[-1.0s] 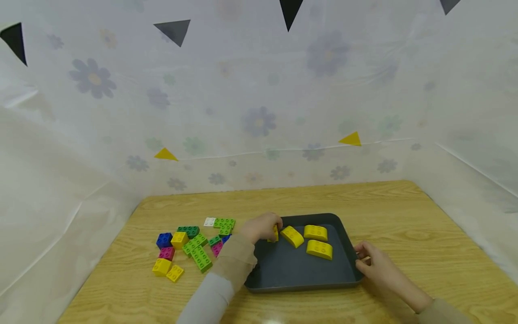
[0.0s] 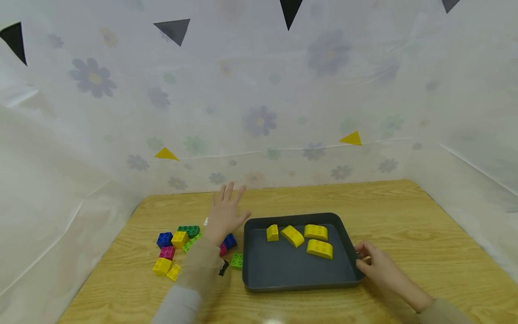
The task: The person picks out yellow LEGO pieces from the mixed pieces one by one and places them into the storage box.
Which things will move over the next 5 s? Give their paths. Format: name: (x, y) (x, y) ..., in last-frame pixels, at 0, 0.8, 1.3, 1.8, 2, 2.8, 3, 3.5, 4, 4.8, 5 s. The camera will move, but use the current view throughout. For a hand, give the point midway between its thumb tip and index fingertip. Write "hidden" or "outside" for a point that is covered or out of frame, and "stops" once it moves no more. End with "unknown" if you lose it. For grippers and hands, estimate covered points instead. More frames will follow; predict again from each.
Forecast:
yellow square LEGO brick: (180, 238) hidden hidden hidden hidden (193, 226) (200, 217) (231, 209) (271, 219) (290, 249) (288, 251)
left hand: (250, 199) (198, 219) (188, 232) (185, 234) (185, 234) (194, 219) (202, 214) (234, 210) (277, 220) (297, 251) (294, 252)

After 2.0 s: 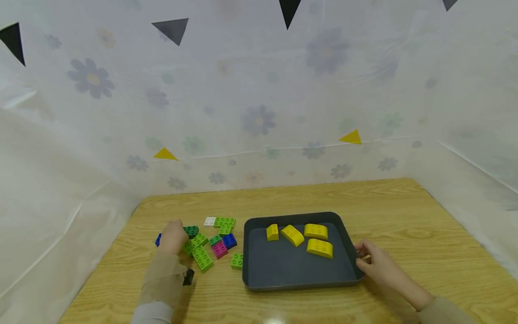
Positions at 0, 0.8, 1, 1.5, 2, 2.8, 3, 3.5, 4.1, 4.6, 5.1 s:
yellow square LEGO brick: hidden (193, 226) (199, 217) (231, 208) (271, 219) (290, 249) (288, 250) stops
left hand: (184, 234) (194, 219) (201, 214) (234, 210) (277, 220) (297, 250) (294, 252) (290, 254) (293, 252) (290, 217) (257, 209)

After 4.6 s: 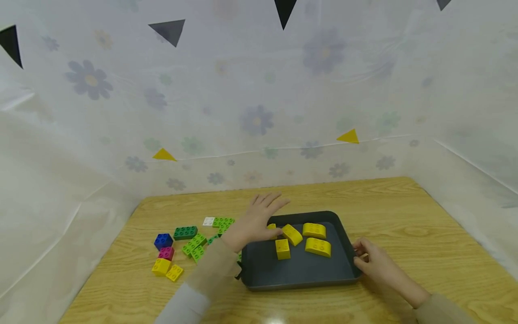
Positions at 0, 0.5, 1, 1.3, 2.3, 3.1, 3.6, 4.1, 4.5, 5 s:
yellow rounded LEGO brick: (161, 266) (161, 266) (161, 266) (162, 266) (166, 264) (165, 267) (162, 263) (180, 230) (216, 207) (257, 206)
left hand: (289, 217) (255, 208) (215, 220) (191, 236) (169, 261) (166, 268) (164, 265) (184, 231) (220, 208) (262, 206)

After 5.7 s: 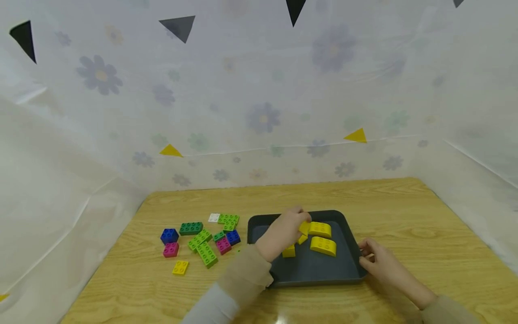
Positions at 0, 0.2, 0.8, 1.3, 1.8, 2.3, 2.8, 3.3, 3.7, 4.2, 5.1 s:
yellow rounded LEGO brick: (304, 228) (313, 240) (310, 256) (308, 257) (309, 257) (310, 257) (305, 254) stops
left hand: (308, 229) (316, 238) (313, 253) (312, 254) (310, 257) (312, 257) (315, 218) (272, 205) (233, 215) (199, 246) (191, 268)

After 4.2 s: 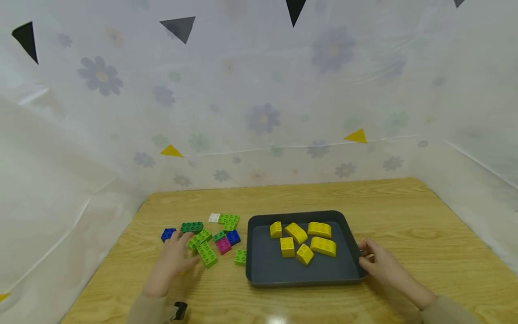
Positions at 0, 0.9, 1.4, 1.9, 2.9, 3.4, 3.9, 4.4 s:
flat yellow LEGO plate: hidden (185, 264) (187, 261) (193, 242) (241, 220) (262, 222) (269, 235) (272, 244)
left hand: (199, 246) (191, 267) (191, 265) (199, 247) (249, 223) (268, 227) (273, 239) (273, 247)

